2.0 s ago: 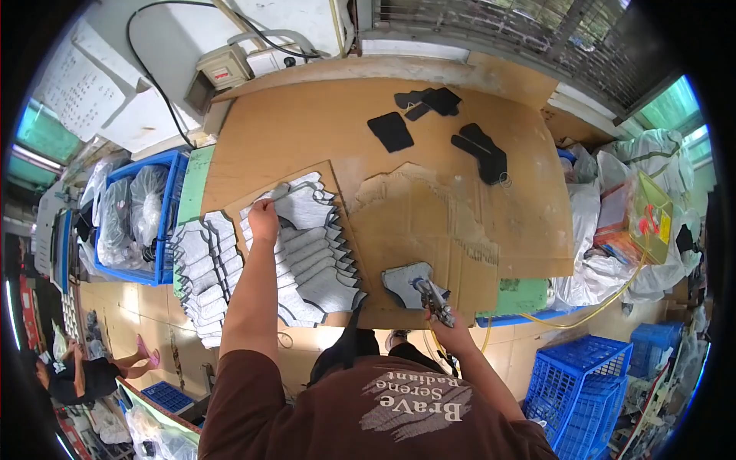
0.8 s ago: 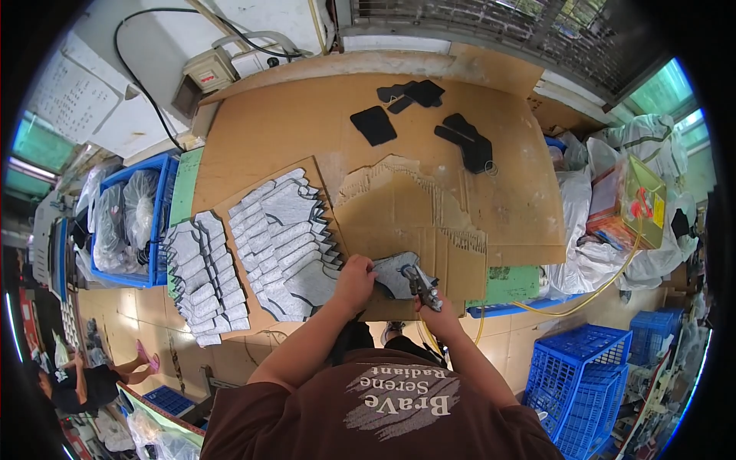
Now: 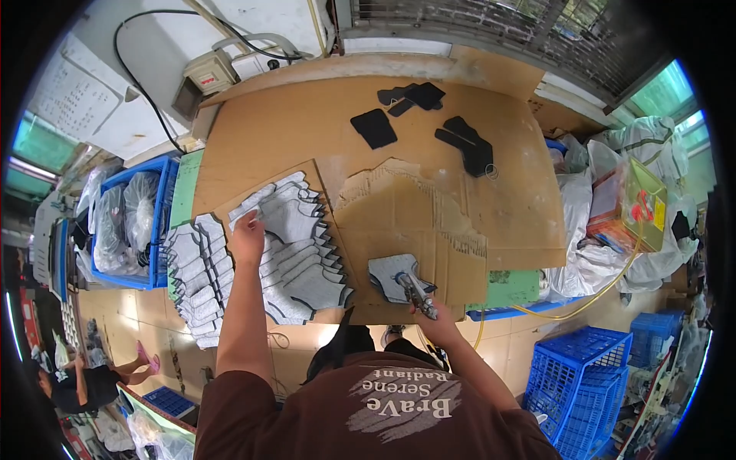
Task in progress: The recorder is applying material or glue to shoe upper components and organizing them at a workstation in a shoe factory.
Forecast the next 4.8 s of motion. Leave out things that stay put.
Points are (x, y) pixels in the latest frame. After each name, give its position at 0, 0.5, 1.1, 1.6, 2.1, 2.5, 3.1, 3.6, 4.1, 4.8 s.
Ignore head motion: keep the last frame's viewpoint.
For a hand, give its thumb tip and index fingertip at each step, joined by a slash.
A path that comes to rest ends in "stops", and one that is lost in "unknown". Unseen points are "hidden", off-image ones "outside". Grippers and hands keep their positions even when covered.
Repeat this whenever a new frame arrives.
metal glue spray gun: (416, 294) (408, 294) (421, 286) (428, 289) (408, 297) (407, 295) (431, 287) (416, 294) (409, 295) (431, 292)
grey fabric shoe piece: (394, 276) (397, 274) (394, 274) (387, 266) (296, 236) (296, 236) (296, 236) hidden hidden hidden
grey fabric shoe piece: hidden hidden hidden hidden (399, 276) (400, 275) (397, 276) (298, 242) stops
left hand: (257, 223)/(253, 217) (367, 267)/(367, 262) (365, 265)/(366, 263) (353, 260)/(355, 256) (338, 264)/(340, 255) (371, 279)/(369, 270) (371, 275)/(370, 269) (286, 248)/(283, 239) (371, 275)/(372, 265) (354, 264)/(355, 258)

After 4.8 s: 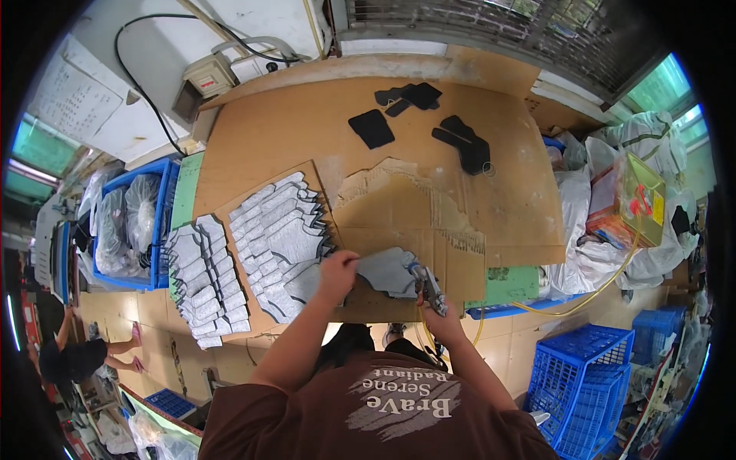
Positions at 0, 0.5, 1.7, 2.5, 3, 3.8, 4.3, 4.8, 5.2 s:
metal glue spray gun: (430, 290) (408, 293) (422, 293) (405, 296) (412, 293) (415, 294) (409, 291) (428, 284) (429, 289)
grey fabric shoe piece: (386, 269) (298, 251) (298, 251) hidden hidden hidden hidden hidden hidden
grey fabric shoe piece: hidden (396, 272) (375, 271) (301, 260) (301, 260) hidden hidden hidden hidden
grey fabric shoe piece: hidden hidden (408, 268) (399, 272) (398, 270) (307, 263) (299, 267) stops
left hand: (353, 263)/(354, 257) (347, 269)/(349, 257) (341, 266)/(343, 260) (366, 278)/(366, 271) (367, 276)/(365, 268) (273, 271)/(274, 260) (376, 279)/(375, 265) (376, 278)/(374, 263) (359, 273)/(357, 265)
right hand: (424, 307)/(420, 302) (408, 313)/(405, 307) (419, 313)/(415, 306) (404, 314)/(401, 307) (409, 311)/(406, 308) (415, 314)/(410, 308) (410, 310)/(406, 305) (423, 304)/(420, 300) (424, 310)/(419, 304)

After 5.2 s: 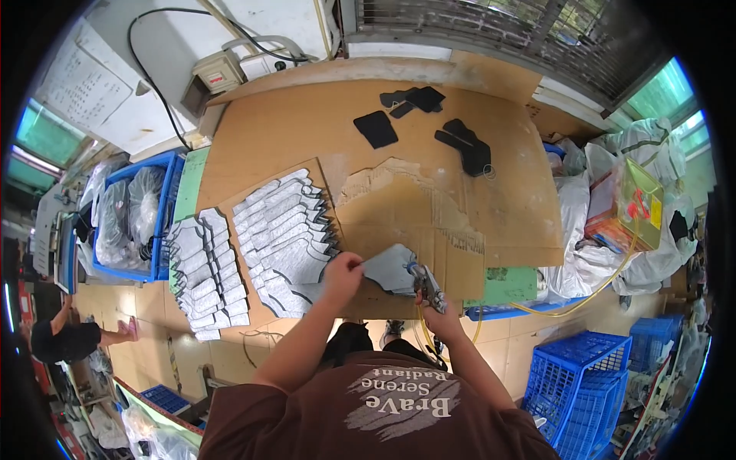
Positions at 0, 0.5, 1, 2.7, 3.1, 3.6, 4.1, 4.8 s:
metal glue spray gun: (429, 287) (408, 292) (405, 289) (409, 286) (413, 284) (433, 281) (415, 289) (404, 291)
grey fabric shoe piece: (390, 268) (296, 271) (296, 271) hidden hidden hidden hidden hidden
grey fabric shoe piece: hidden (394, 269) (398, 268) (301, 271) stops
grey fabric shoe piece: hidden hidden hidden (398, 269) (398, 268) (399, 271) (282, 210) (285, 211)
left hand: (360, 270)/(358, 262) (354, 276)/(353, 267) (366, 271)/(367, 267) (375, 276)/(371, 258) (377, 278)/(374, 260) (373, 270)/(371, 260) (252, 211)/(249, 205) (376, 282)/(372, 268)
right hand: (423, 309)/(418, 302) (409, 311)/(405, 306) (402, 305)/(400, 301) (409, 306)/(406, 302) (410, 303)/(408, 299) (426, 301)/(424, 297) (414, 309)/(410, 303) (403, 308)/(401, 303)

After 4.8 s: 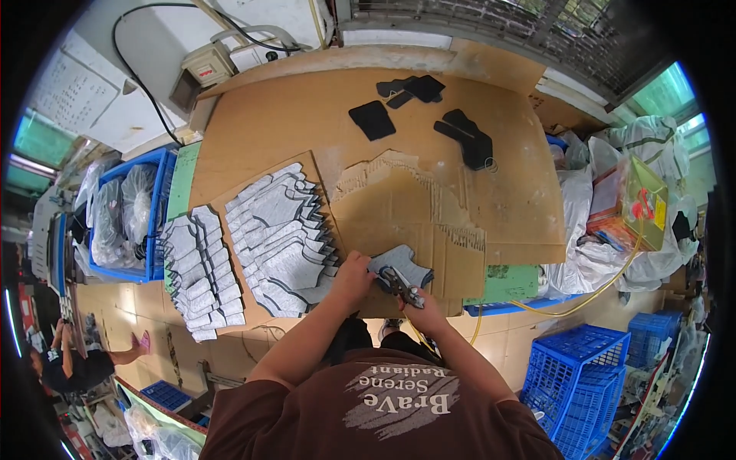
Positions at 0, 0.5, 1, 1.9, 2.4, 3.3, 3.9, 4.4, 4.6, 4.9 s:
metal glue spray gun: (401, 287) (422, 279) (423, 283) (405, 285) (427, 278) (403, 286) (422, 281) stops
grey fabric shoe piece: (397, 266) (392, 267) (335, 238) (284, 224) (284, 224) hidden hidden hidden hidden hidden
grey fabric shoe piece: hidden hidden (392, 269) (396, 267) (393, 269) (285, 231) stops
left hand: (373, 278)/(369, 264) (373, 277)/(369, 263) (300, 235)/(301, 234) (371, 276)/(366, 260) (371, 276)/(367, 260) (370, 278)/(368, 263) (372, 277)/(367, 262) (371, 266)/(367, 254) stops
right hand: (401, 305)/(399, 299) (417, 297)/(414, 294) (419, 304)/(415, 298) (405, 304)/(401, 298) (422, 297)/(419, 293) (402, 306)/(400, 300) (417, 300)/(414, 296) (419, 306)/(413, 299) stops

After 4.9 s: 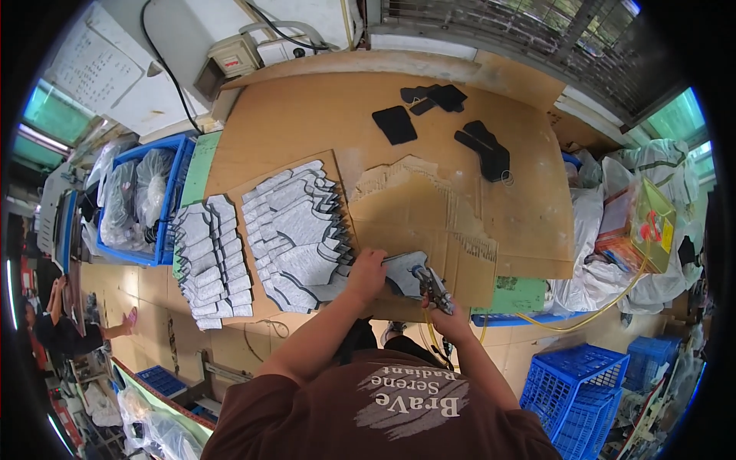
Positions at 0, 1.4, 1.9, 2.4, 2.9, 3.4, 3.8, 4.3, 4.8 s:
metal glue spray gun: (434, 290) (412, 289) (436, 285) (427, 293) (415, 288) (419, 286) (440, 286) (422, 291) (515, 217)
grey fabric shoe piece: (405, 273) (302, 234) (302, 234) hidden hidden hidden hidden hidden hidden
grey fabric shoe piece: hidden (408, 270) (405, 272) (369, 248) (305, 240) stops
left hand: (386, 270)/(382, 261) (381, 278)/(378, 264) (381, 276)/(378, 266) (337, 249)/(335, 248) (378, 272)/(380, 257) (381, 274)/(380, 262) (380, 274)/(379, 260) (380, 272)/(381, 258) (381, 265)/(383, 261)
right hand: (429, 311)/(425, 303) (409, 308)/(408, 302) (428, 304)/(425, 299) (423, 311)/(418, 306) (413, 307)/(409, 302) (414, 305)/(411, 300) (430, 304)/(428, 299) (416, 308)/(415, 301) (510, 222)/(509, 223)

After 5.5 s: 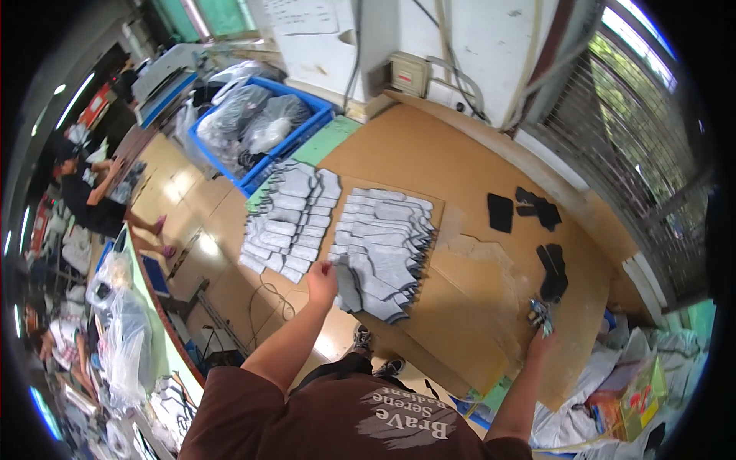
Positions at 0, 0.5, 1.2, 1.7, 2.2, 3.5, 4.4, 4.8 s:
cardboard sheet with rows of fabric pieces: (337, 238) (347, 240) (369, 241) (389, 249) (388, 228) hidden hidden hidden
left hand: (329, 267)/(327, 265) (278, 281)/(277, 272) (312, 289)/(310, 278) (332, 291)/(328, 280) (325, 385)/(324, 386) outside outside outside
right hand: (537, 328)/(549, 328) (444, 280)/(439, 285) (481, 266)/(476, 280) (489, 245)/(486, 255) (440, 211)/(439, 218) (149, 372)/(147, 365) outside outside

